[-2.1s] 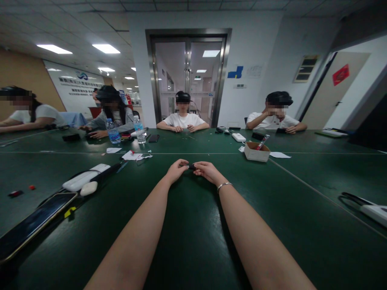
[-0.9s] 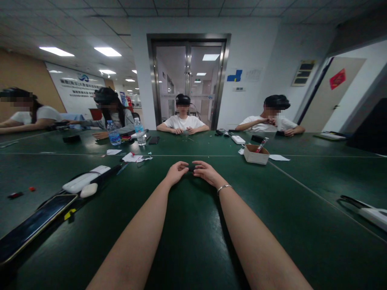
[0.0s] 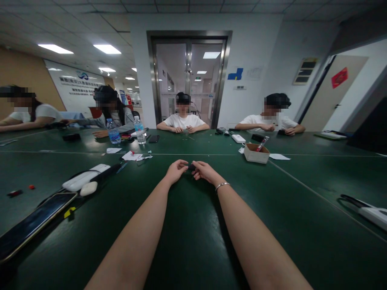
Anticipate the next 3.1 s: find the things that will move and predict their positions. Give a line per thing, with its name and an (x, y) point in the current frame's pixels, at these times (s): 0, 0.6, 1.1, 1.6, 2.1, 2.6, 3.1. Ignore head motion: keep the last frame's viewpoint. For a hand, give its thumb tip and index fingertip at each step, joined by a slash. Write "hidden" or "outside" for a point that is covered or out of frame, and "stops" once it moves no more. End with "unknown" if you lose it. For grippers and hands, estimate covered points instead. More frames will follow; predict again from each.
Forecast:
right hand: (195, 163)/(194, 165) (194, 166)/(195, 161) (194, 166)/(193, 165) (194, 170)/(191, 166) stops

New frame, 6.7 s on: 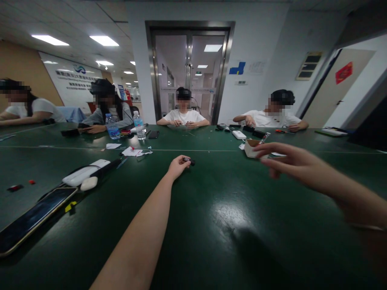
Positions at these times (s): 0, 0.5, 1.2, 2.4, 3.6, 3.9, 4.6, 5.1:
left hand: (193, 162)/(192, 159) (191, 159)/(190, 157) (191, 159)/(189, 160) (186, 156)/(186, 167) (187, 156)/(187, 164) (187, 157)/(187, 164) (189, 159)/(187, 161) (190, 163)/(188, 159)

